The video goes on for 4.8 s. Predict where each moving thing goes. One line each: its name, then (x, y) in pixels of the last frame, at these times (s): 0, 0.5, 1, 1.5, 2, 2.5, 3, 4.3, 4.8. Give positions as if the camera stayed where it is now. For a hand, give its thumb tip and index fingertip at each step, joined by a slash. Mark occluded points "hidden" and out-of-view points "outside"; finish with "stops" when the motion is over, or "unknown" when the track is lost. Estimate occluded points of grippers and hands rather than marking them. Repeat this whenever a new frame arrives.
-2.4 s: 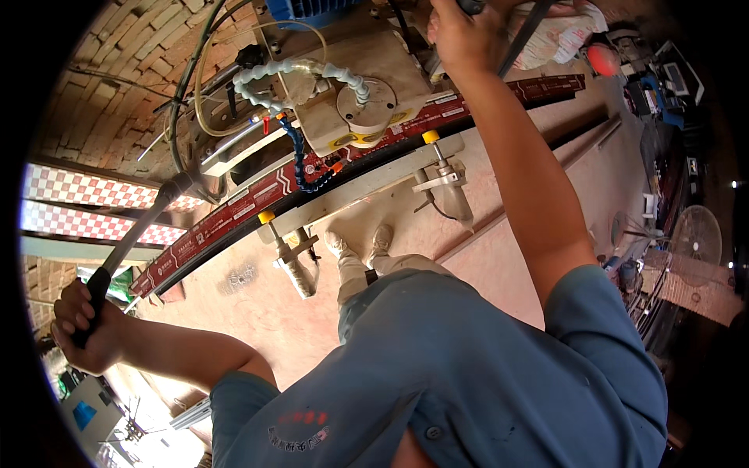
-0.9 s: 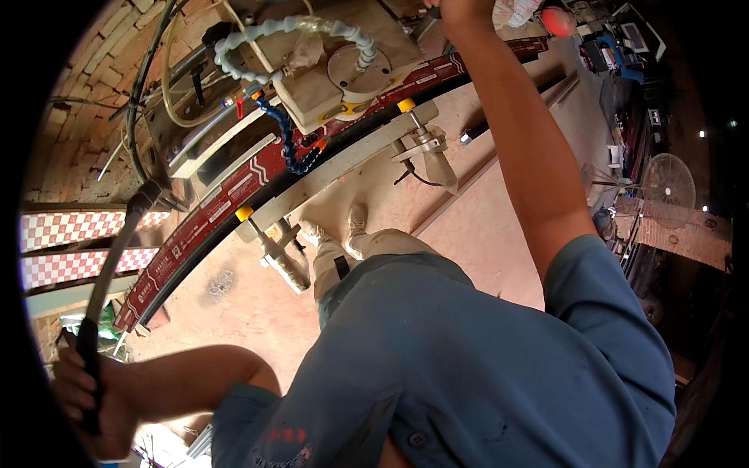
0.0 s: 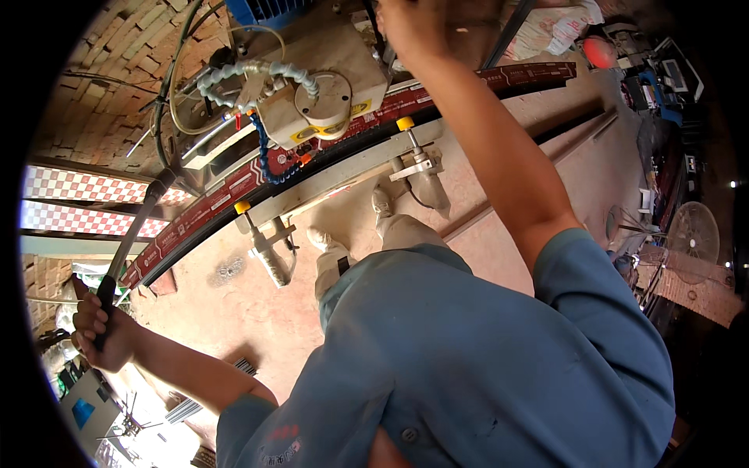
long metal lever with black grip: (124, 249) (129, 245) (133, 253) (158, 269) (163, 271) (167, 265) (188, 270) (188, 279) (193, 272)
router head with blue motor and handle: (314, 80) (317, 71) (311, 79) (315, 87) (313, 87) (319, 85) (344, 75) (332, 76) (346, 72)
left hand: (82, 337)/(93, 340) (89, 344)/(98, 345) (109, 351)/(117, 350) (168, 376)/(171, 370) (178, 374)/(182, 369) (188, 378)/(191, 375) (212, 380)/(216, 371) (219, 376)/(222, 376) (225, 384)/(231, 373)
right hand: outside/(381, 2) outside/(388, 4) outside/(400, 0) outside/(409, 2) outside/(412, 9) outside/(417, 6) outside/(427, 2) outside/(423, 6) outside/(427, 2)

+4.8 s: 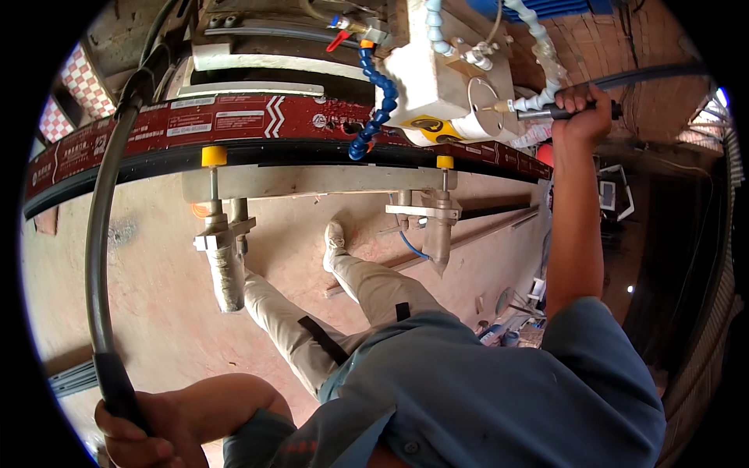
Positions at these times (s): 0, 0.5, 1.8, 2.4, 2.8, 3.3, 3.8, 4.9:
long metal lever with black grip: (96, 240) (96, 232) (116, 240) (119, 252) (121, 248) (131, 256) (131, 262) hidden
router head with blue motor and handle: (451, 80) (441, 79) (452, 75) (453, 72) (456, 75) (456, 82) (456, 80) (465, 66)
left hand: outside outside outside/(195, 449) outside/(196, 446) (202, 459)/(197, 435) (217, 466)/(202, 436) (224, 465)/(204, 440) unknown

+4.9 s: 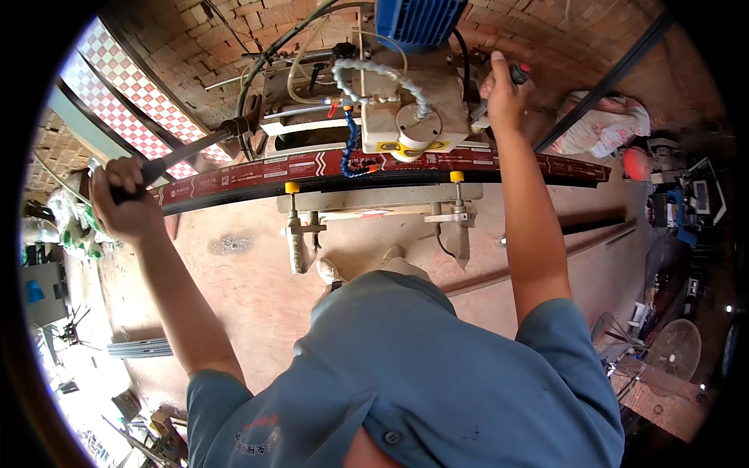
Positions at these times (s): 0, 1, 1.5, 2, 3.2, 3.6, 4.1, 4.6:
long metal lever with black grip: (173, 158) (165, 72) (168, 79) stops
left hand: (99, 174)/(114, 185) (124, 37)/(123, 43) (290, 64)/(290, 70) (330, 63)/(326, 82) (334, 53)/(330, 65) (336, 48)/(334, 64) (335, 49)/(338, 62) (326, 34)/(327, 48)
right hand: (496, 56)/(494, 77) (513, 40)/(515, 53) (336, 40)/(338, 38) (352, 55)/(333, 43) (357, 49)/(344, 42) (361, 46)/(348, 39) stops

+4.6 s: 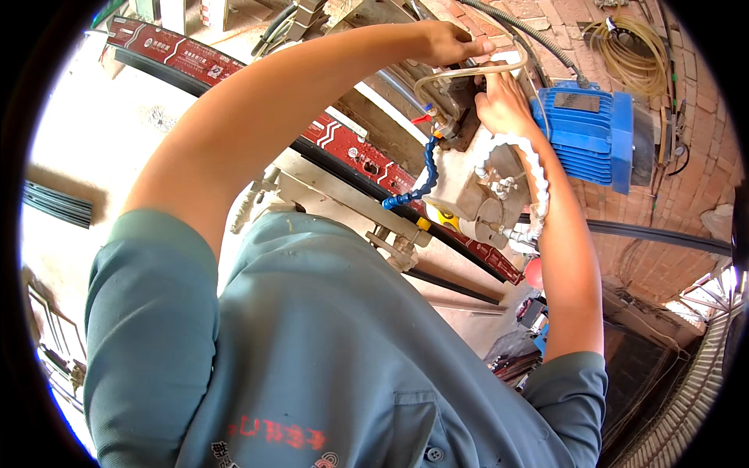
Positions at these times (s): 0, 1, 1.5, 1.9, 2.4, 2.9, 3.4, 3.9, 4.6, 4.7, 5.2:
left hand: (485, 53)/(459, 51) (460, 65)/(464, 57) outside unknown
right hand: (484, 95)/(482, 76) (474, 97)/(479, 58) (623, 265)/(625, 241) (584, 246)/(579, 233) (581, 223)/(568, 232) (575, 221)/(564, 224) (574, 223)/(563, 224) (574, 222)/(562, 222) (571, 218)/(561, 220) (572, 219)/(561, 220) (578, 227)/(568, 234)

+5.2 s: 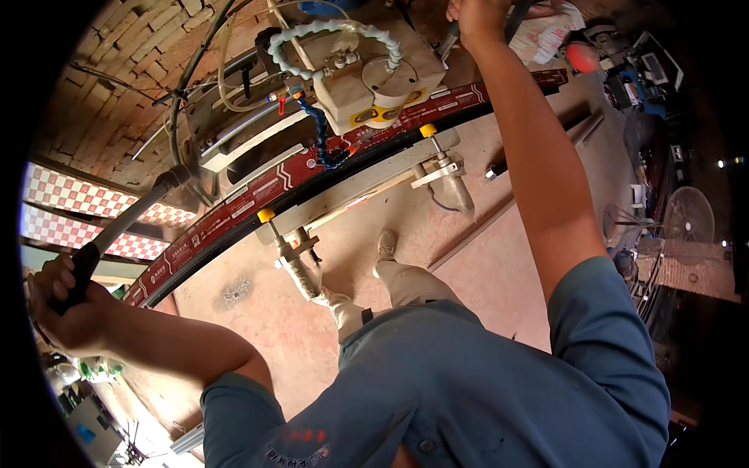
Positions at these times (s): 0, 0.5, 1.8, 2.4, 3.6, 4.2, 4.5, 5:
long metal lever with black grip: (115, 229) (125, 240) (147, 244) (153, 248) (189, 275) (191, 273) (207, 283) (204, 274)
router head with blue motor and handle: (372, 70) (370, 71) (372, 69) (372, 69) (362, 84) (358, 85) (358, 89) (354, 85)
left hand: (39, 281)/(56, 295) (56, 303)/(76, 317) (90, 328)/(108, 340) (106, 350)/(128, 355) (201, 378)/(209, 379) (218, 383)/(224, 388) (249, 385)/(250, 386) (252, 383)/(253, 382)
right hand: outside outside outside outside outside/(458, 3) outside/(467, 8) stops

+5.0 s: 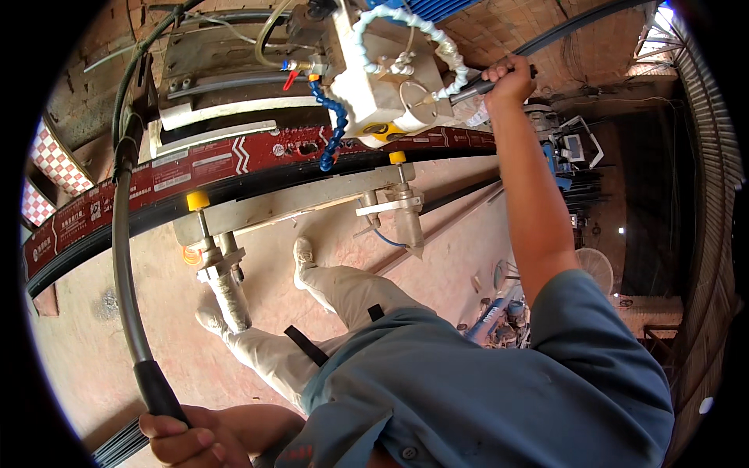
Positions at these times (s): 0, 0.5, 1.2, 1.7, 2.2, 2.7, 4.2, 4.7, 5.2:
long metal lever with black grip: (122, 269) (121, 271) (122, 269) (125, 268) (113, 273) (124, 277) (129, 277) (140, 279) (141, 278)
left hand: outside outside outside outside outside (231, 467)/outside (237, 455)/(227, 462) (255, 464)/(234, 447) (253, 459)/(235, 443)

